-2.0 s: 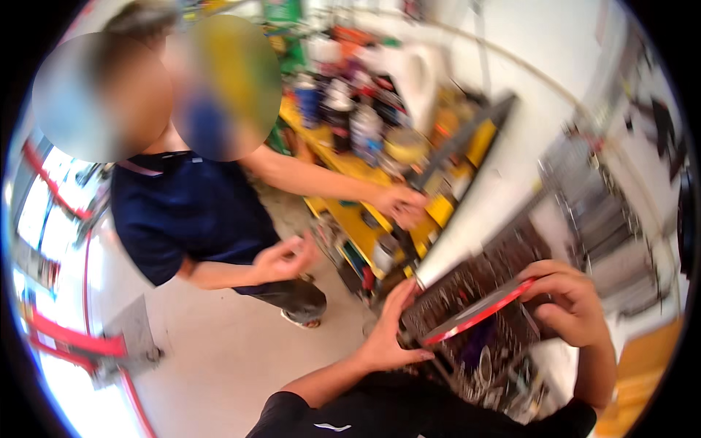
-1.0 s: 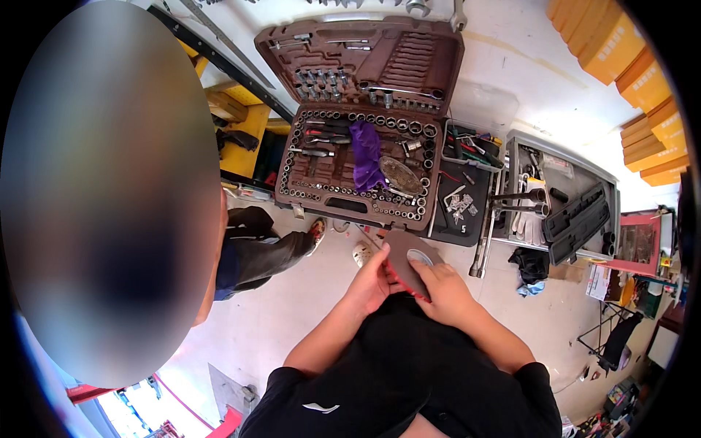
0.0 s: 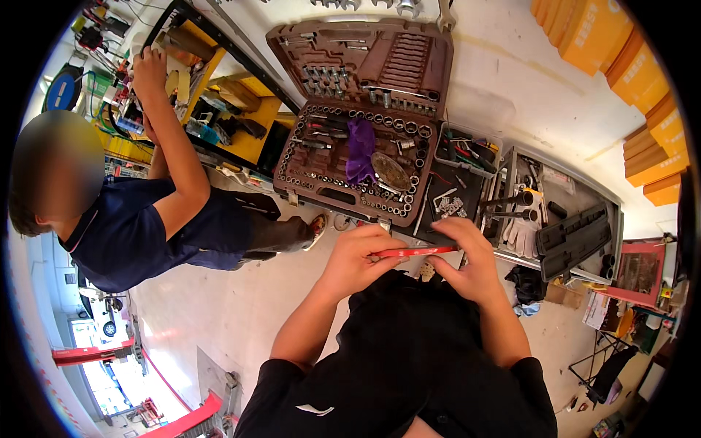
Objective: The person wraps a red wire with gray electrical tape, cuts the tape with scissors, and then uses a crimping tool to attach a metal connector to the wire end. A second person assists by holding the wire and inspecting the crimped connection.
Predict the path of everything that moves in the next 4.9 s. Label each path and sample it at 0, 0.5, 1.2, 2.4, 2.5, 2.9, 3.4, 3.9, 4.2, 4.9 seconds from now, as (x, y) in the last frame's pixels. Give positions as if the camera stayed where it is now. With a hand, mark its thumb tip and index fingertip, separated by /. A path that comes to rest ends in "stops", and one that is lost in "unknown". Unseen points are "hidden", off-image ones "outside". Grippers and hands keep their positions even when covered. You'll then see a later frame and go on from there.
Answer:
roll of gray tape with red backing: (416, 253) (418, 246) (416, 250) (428, 270) (433, 271) (432, 277) (425, 261) (346, 241) (287, 234) (297, 251)
oval chrome emblem with gridded back: (391, 171) (391, 171) (391, 171) (391, 171) (391, 171) (391, 171) (391, 169) (277, 170) (239, 186) (223, 163)
left hand: (397, 259)/(402, 248) (383, 256)/(385, 241) (385, 255)/(386, 236) (361, 231)/(357, 237) (357, 216)/(353, 221) (382, 164)/(364, 161) (381, 157)/(378, 160) (292, 147)/(296, 152) (260, 163)/(266, 161) (234, 134)/(249, 137)
right hand: (437, 256)/(439, 228) (457, 252)/(457, 239) (446, 255)/(445, 243) (443, 275)/(445, 266) (447, 275)/(448, 268) (445, 284)/(448, 277) (439, 265)/(442, 251) (339, 185)/(335, 165) (274, 168)/(297, 178) (278, 180)/(286, 193)

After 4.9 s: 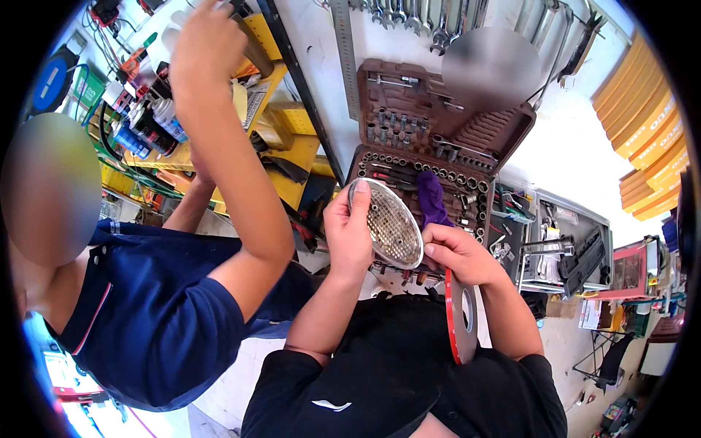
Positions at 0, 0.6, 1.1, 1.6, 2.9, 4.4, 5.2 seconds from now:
roll of gray tape with red backing: (461, 313) (458, 272) (444, 286) (451, 296) (440, 281) (448, 248) (451, 244)
oval chrome emblem with gridded back: (387, 223) (385, 277) (405, 277) (418, 275) (410, 254) (395, 261) (396, 263)
left hand: (360, 183)/(380, 189) (379, 231)/(400, 231) (409, 235)/(426, 247) (421, 231)/(437, 246) (406, 214)/(416, 226) (394, 248)/(397, 233) (392, 240)/(402, 234)
right hand: (427, 243)/(428, 256) (472, 261)/(475, 252) (439, 275)/(442, 257) (452, 274)/(452, 258) (460, 242)/(441, 234) (434, 290)/(432, 259) (436, 289)/(433, 256)

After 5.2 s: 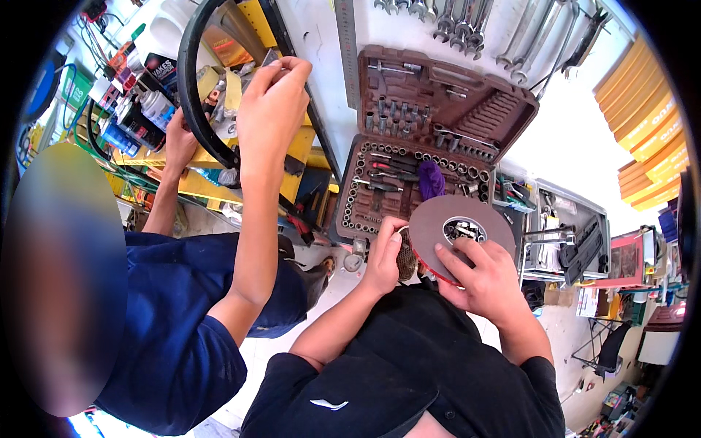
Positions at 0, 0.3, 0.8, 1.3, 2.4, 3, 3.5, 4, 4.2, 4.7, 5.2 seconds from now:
roll of gray tape with red backing: (461, 235) (465, 232) (466, 237) (465, 241) (436, 278) (451, 275) (450, 273) (454, 273) (453, 276) (453, 277) (459, 278)
oval chrome emblem with gridded back: (405, 256) (412, 270) (410, 261) (400, 249) (401, 291) stops
left hand: (398, 232)/(407, 225) (408, 227)/(420, 231) (409, 236)/(413, 231) (415, 242)/(413, 232) (399, 262)/(398, 260) (393, 263)/(392, 261) (385, 261)/(382, 257) (389, 262)/(381, 250) (388, 263)/(387, 251) (389, 265)/(394, 260) (389, 277)/(393, 268)
right hand: (446, 282)/(444, 249) (446, 287)/(443, 252) (448, 281)/(446, 250) (454, 283)/(450, 254) (434, 297)/(435, 278) (431, 298)/(436, 277) (424, 297)/(431, 274) (425, 296)/(434, 275) (425, 300)/(433, 278) (423, 303)/(434, 280) (428, 287)/(444, 281)

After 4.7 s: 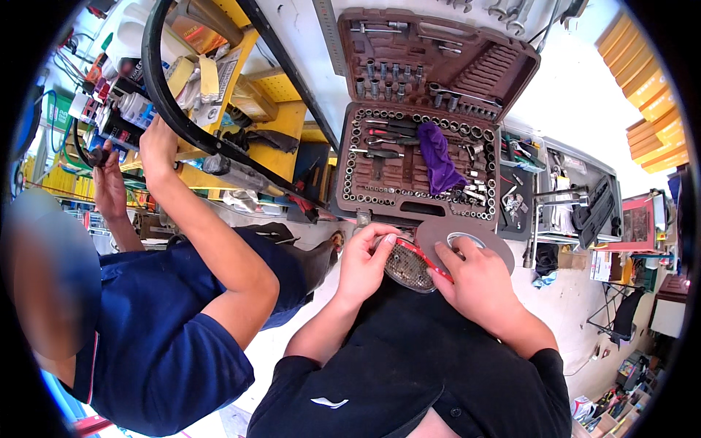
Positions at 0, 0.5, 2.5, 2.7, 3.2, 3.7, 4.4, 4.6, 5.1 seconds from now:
roll of gray tape with red backing: (464, 245) (471, 246) (471, 234) (471, 236) (477, 237) (484, 235) (481, 223) (478, 221) (463, 226)
oval chrome emblem with gridded back: (407, 265) (411, 266) (422, 270) (424, 272) (424, 270) (429, 263) (424, 253) (432, 255) (426, 262)
left hand: (395, 236)/(400, 230) (396, 250)/(400, 239) (411, 268)/(419, 256) (412, 269)/(421, 260) (412, 271)/(423, 254) (414, 265)/(423, 247) (418, 252)/(424, 240) (421, 247)/(425, 238) (425, 252)/(418, 249)
right hand: (434, 276)/(444, 250) (439, 258)/(455, 250) (439, 257)/(455, 238) (440, 259)/(455, 238) (441, 258)/(460, 237) (445, 252)/(468, 237) (441, 239)/(464, 227) (442, 239)/(464, 223) (435, 248)/(453, 229)

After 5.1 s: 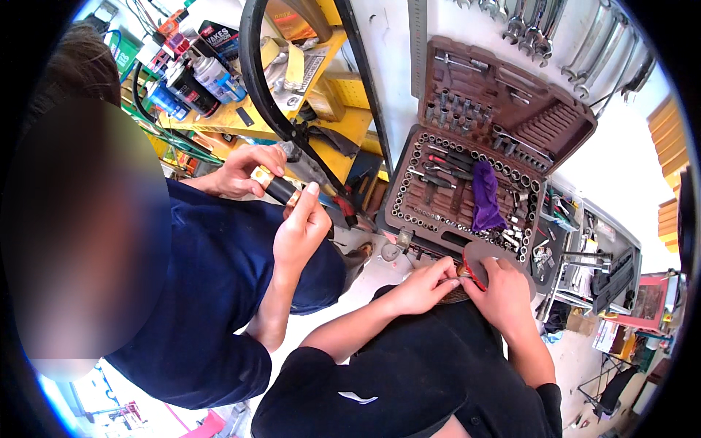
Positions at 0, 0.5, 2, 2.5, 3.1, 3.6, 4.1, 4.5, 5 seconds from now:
roll of gray tape with red backing: (496, 266) (499, 261) (494, 250) (485, 255) (493, 256) (497, 255) (500, 248) (493, 252) (496, 252)
oval chrome emblem with gridded back: (455, 291) (451, 281) (453, 280) (455, 288) (467, 278) (467, 277) (467, 276) (466, 278) (467, 270)
left hand: (457, 282)/(450, 277) (447, 274)/(454, 263) (455, 269)/(459, 262) (458, 277)/(460, 275) (465, 271)/(467, 267) (465, 272)/(466, 268) (470, 265)/(474, 260) (471, 268)/(474, 265) (468, 260)/(473, 254)
right hand: (467, 281)/(486, 267) (468, 279)/(485, 260) (472, 264)/(496, 254) (471, 274)/(490, 254) (484, 275)/(495, 252) (486, 269)/(497, 254) (485, 264)/(500, 251) (485, 267)/(495, 246) (489, 265)/(490, 241)

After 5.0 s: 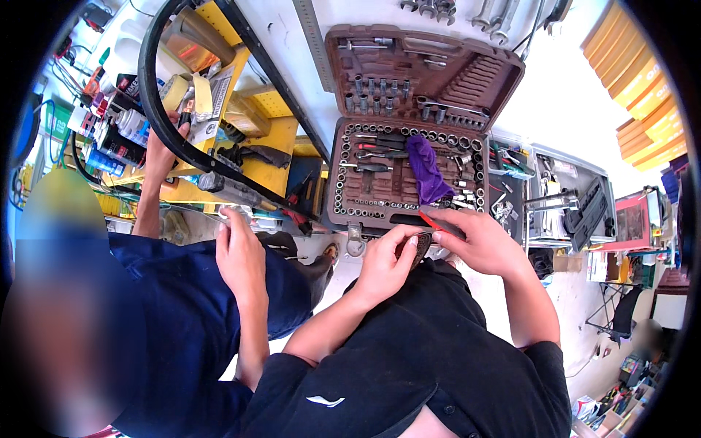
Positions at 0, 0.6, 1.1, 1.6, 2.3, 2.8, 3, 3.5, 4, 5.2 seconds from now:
roll of gray tape with red backing: (442, 223) (442, 223) (442, 223) (438, 225) (434, 224) (433, 223) (434, 224) (434, 224) (435, 240) (432, 247)
oval chrome emblem with gridded back: (418, 249) (412, 243) (414, 244) (415, 255) (406, 241) (404, 238) (406, 239) (415, 246) (408, 259) (408, 265)
left hand: (417, 238)/(421, 231) (414, 232)/(416, 219) (413, 235)/(417, 225) (415, 232)/(418, 226) (411, 229)/(409, 222) (409, 228)/(408, 220) (409, 228)/(406, 219) (416, 230)/(412, 219) (400, 226)/(402, 224) (400, 234)/(405, 232)
right hand: (438, 239)/(434, 214) (440, 234)/(438, 212) (437, 231)/(435, 213) (431, 230)/(433, 214) (428, 227)/(429, 217) (428, 228)/(429, 216) (426, 226)/(428, 217) (426, 226)/(429, 215) (429, 244)/(426, 231) (425, 252)/(427, 244)

